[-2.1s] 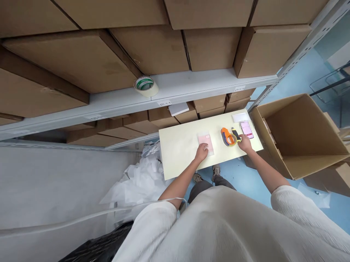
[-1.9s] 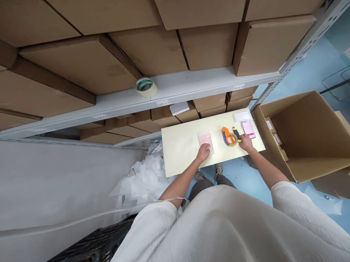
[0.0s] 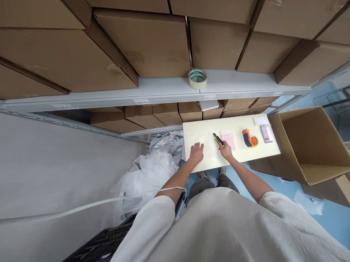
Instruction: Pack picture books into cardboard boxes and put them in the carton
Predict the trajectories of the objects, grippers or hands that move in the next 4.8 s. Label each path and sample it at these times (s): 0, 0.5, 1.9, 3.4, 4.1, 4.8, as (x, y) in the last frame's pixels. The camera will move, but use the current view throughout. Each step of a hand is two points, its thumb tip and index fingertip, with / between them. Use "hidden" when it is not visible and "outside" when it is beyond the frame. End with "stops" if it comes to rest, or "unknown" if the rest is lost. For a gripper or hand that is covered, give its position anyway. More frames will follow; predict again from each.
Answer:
black and yellow utility knife: (219, 140) (212, 138) (214, 154) (225, 156) (242, 132) (253, 80)
left hand: (201, 153)/(204, 144) (208, 146)/(209, 136) (206, 151)/(208, 146) (206, 156)/(208, 146) (204, 156)/(206, 146) (206, 153)/(205, 143)
right hand: (220, 143)/(220, 143) (213, 142)/(215, 142) (214, 159)/(215, 157) (225, 159)/(225, 161) (243, 134)/(239, 132) (258, 87)/(254, 77)

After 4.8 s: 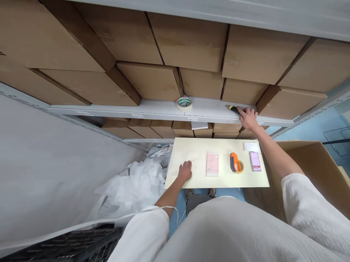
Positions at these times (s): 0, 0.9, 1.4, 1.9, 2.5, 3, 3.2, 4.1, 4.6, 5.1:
left hand: (189, 172)/(192, 162) (192, 162)/(194, 153) (194, 162)/(192, 153) (192, 162)/(188, 154) (193, 156)/(195, 150) (193, 154)/(195, 153) (193, 154)/(195, 155) (188, 162)/(190, 162) (189, 160)/(191, 156) (186, 158)/(188, 159)
right hand: (239, 116)/(238, 107) (200, 162)/(200, 155) (199, 164)/(201, 155) (199, 164)/(201, 155) (200, 155)/(198, 150) (198, 153)/(196, 154) (199, 153)/(197, 155) (199, 163)/(199, 160) (199, 161)/(200, 156) (200, 160)/(201, 156)

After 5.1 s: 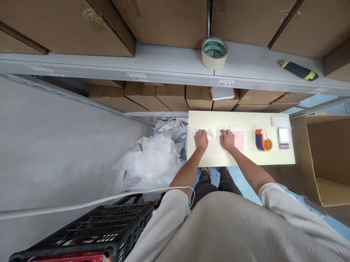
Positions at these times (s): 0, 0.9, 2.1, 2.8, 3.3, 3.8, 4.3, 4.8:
small pink picture book: (237, 140) (237, 140) (237, 140) (237, 140) (236, 138) (234, 140) (222, 140) (220, 140)
large clear plastic wrap sheet: (211, 139) (193, 142) (149, 163) (140, 168) hidden hidden hidden hidden
left hand: (205, 134)/(206, 134) (188, 140)/(186, 137) (126, 171)/(127, 165) (169, 155)/(170, 146) (218, 141)/(223, 135) (232, 147)/(235, 141) (212, 137)/(214, 136) (214, 142)/(214, 139)
right hand: (221, 136)/(220, 131) (185, 142)/(184, 139) (165, 154)/(162, 153) (183, 145)/(181, 143) (230, 139)/(227, 136) (241, 141)/(242, 137) (234, 138)/(233, 137) (227, 142)/(227, 140)

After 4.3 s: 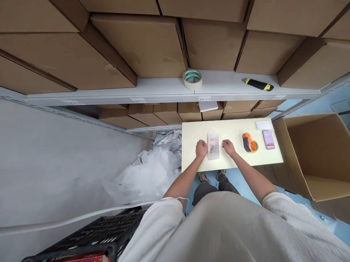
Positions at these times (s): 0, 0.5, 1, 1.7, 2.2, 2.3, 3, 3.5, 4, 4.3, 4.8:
small pink picture book: (213, 146) (211, 147) (196, 136) (189, 133) stops
small clear plastic wrap sheet: (213, 147) (211, 148) (195, 137) (189, 134) stops
left hand: (203, 144)/(205, 143) (206, 149)/(205, 145) (193, 147)/(195, 140) (191, 148)/(191, 140) (192, 153)/(191, 145) (192, 156)/(191, 147) (176, 215)/(167, 206) outside outside outside outside
right hand: (223, 143)/(222, 142) (218, 147)/(217, 146) (201, 138)/(201, 137) (198, 136)/(198, 134) (200, 146)/(198, 144) (200, 148)/(198, 146) (178, 195)/(173, 194) outside outside outside outside

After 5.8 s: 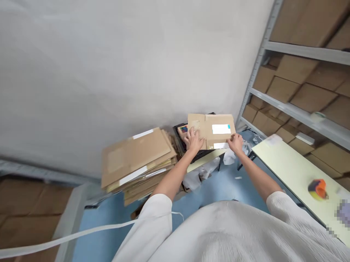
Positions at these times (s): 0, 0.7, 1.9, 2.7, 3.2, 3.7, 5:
small cardboard box with white labels: (212, 132) (283, 151) (280, 153) (279, 155) (302, 145) (305, 144) (301, 143)
left hand: (203, 138)/(199, 131) (269, 148)/(271, 144) (270, 144)/(271, 143) (270, 142)/(270, 138) (289, 131)/(287, 129) (296, 130)/(293, 130) (293, 138)/(293, 133)
right hand: (228, 139)/(232, 136) (297, 167)/(302, 168) (292, 166)/(294, 167) unknown

